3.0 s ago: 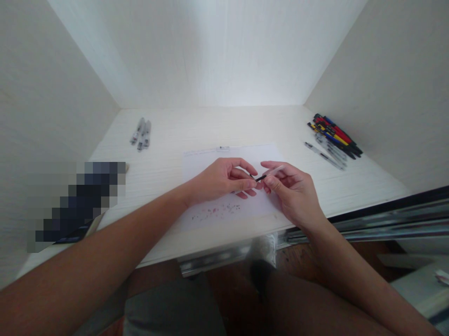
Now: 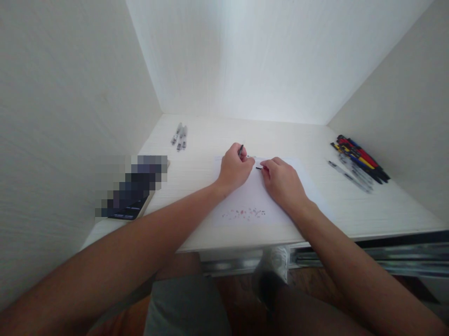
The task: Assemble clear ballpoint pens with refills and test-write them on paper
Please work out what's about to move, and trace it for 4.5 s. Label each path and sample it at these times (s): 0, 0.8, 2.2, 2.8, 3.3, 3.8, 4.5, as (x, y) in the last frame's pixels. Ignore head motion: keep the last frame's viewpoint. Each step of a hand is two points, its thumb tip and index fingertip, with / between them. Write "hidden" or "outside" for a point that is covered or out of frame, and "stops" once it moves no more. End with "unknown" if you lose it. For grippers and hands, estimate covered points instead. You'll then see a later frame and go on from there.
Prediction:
black pen refill: (241, 149) (244, 150) (249, 157) (247, 155) (243, 153) (249, 155) (248, 155)
small black pen part: (260, 168) (260, 171) (265, 160) (269, 157) (267, 162) (268, 165) (267, 166)
left hand: (249, 161)/(244, 157) (251, 164)/(248, 160) (270, 170)/(265, 168) (263, 161)/(263, 164) (262, 160)/(260, 160) (264, 164)/(264, 164) (263, 164)/(264, 164)
right hand: (267, 168)/(260, 167) (265, 174)/(260, 170) (266, 163)/(270, 160) (270, 163)/(274, 158) (270, 165)/(274, 158) (270, 164)/(273, 158) (264, 168)/(263, 166)

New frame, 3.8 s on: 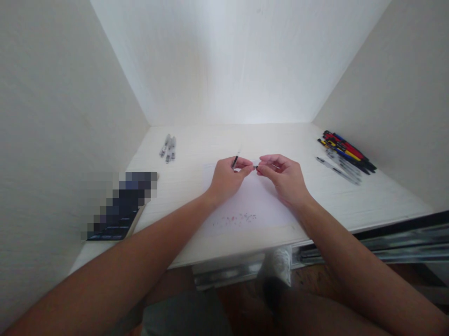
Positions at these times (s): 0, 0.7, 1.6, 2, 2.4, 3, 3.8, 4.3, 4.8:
clear ballpoint pen barrel: hidden hidden (233, 162) (233, 163) (242, 163) (245, 164) (249, 164) (261, 158) (265, 158)
black pen refill: (236, 161) (236, 160) (218, 151) (220, 150) (226, 155) (226, 154) (225, 155) (229, 150) (235, 158)
small black pen part: (255, 168) (255, 169) (248, 158) (247, 161) (250, 159) (252, 161) hidden hidden hidden
left hand: (252, 167)/(251, 168) (251, 167)/(252, 168) (228, 168)/(223, 163) (227, 168)/(226, 160) (231, 169)/(227, 167) (234, 170)/(229, 168) (247, 160)/(233, 163) (232, 151)/(236, 157) (238, 160)/(242, 162)
right hand: (257, 167)/(260, 161) (252, 172)/(251, 170) (250, 159)/(245, 159) (248, 162)/(241, 164) (249, 161)/(244, 162) (253, 162)/(248, 164) (247, 154)/(248, 161) (253, 148)/(250, 153) (256, 151)/(252, 152)

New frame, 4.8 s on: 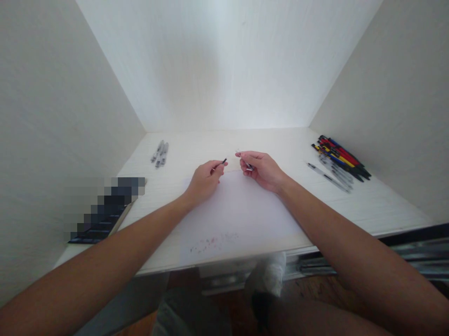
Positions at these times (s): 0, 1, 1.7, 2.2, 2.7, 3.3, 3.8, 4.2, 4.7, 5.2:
clear ballpoint pen barrel: (246, 164) (248, 160) (242, 164) (240, 166) (237, 165) (237, 162) stops
left hand: (223, 166)/(228, 168) (218, 165)/(224, 161) (229, 167)/(226, 165) (226, 164)/(226, 172) (218, 164)/(224, 165) (222, 159)/(218, 162) (221, 161)/(218, 157) (219, 158)/(217, 162) (217, 152)/(214, 160) (222, 162)/(219, 163)
right hand: (239, 157)/(237, 158) (239, 161)/(240, 159) (236, 168)/(236, 165) (235, 169)/(234, 165) (234, 169)/(234, 165) (237, 165)/(236, 162) stops

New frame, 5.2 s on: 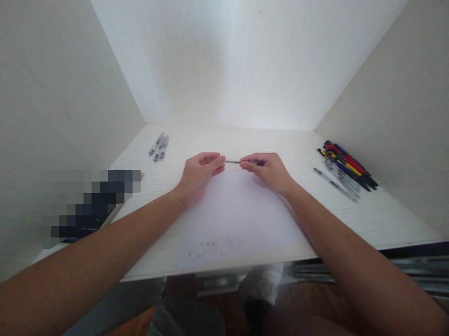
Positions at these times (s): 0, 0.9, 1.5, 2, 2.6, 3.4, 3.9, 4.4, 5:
clear ballpoint pen barrel: (243, 162) (242, 164) (243, 164) (244, 164) (244, 165) (251, 153) (258, 155) (261, 158) (253, 160)
left hand: (227, 162)/(223, 162) (223, 160)/(221, 167) (225, 158)/(222, 167) (223, 157)/(222, 169) (225, 159)/(218, 177) (230, 163)/(227, 172) (235, 167)/(230, 169) (238, 173)/(236, 169) (238, 172)/(234, 169)
right hand: (241, 165)/(240, 164) (242, 165)/(240, 162) (242, 166)/(241, 163) (241, 167)/(241, 163) (241, 168)/(240, 164) (274, 132)/(251, 147) (292, 126)/(262, 151) (290, 125)/(268, 153) (267, 142)/(252, 159)

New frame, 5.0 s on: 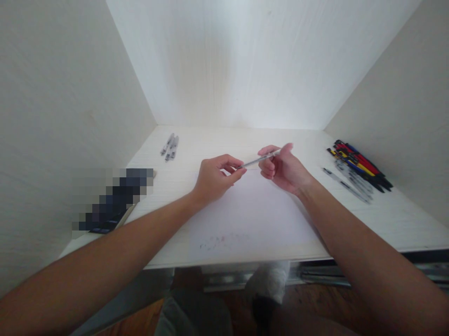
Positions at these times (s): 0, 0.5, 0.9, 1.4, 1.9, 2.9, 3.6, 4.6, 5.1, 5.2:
clear ballpoint pen barrel: (261, 159) (278, 178) (272, 237) (271, 230) (271, 232) (259, 156) (255, 161) stops
left hand: (246, 170)/(242, 168) (241, 178)/(240, 169) (241, 181)/(242, 175) (242, 182)/(244, 178) (242, 183)/(244, 178) (222, 146)/(228, 161) (242, 190)/(233, 173) stops
right hand: (276, 141)/(260, 157) (260, 173)/(245, 176) (239, 246)/(233, 244) (243, 242)/(243, 247) (243, 240)/(244, 248) (240, 163)/(241, 168) (241, 167)/(241, 173) stops

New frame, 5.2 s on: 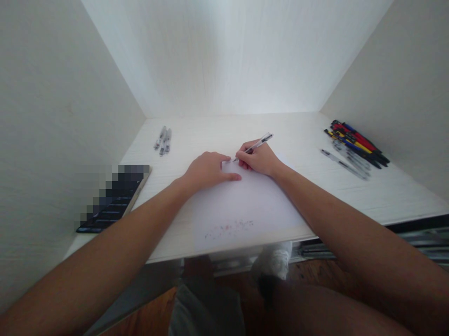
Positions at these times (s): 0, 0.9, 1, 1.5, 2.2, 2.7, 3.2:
clear ballpoint pen barrel: (253, 147) (255, 147) (255, 147) (254, 146) (277, 131) (285, 125) (282, 126)
right hand: (239, 155)/(240, 161) (240, 155)/(241, 160) (240, 155)/(242, 160) (241, 155)/(242, 161) (268, 113)/(264, 134) (317, 99)/(286, 131) (298, 99)/(282, 135)

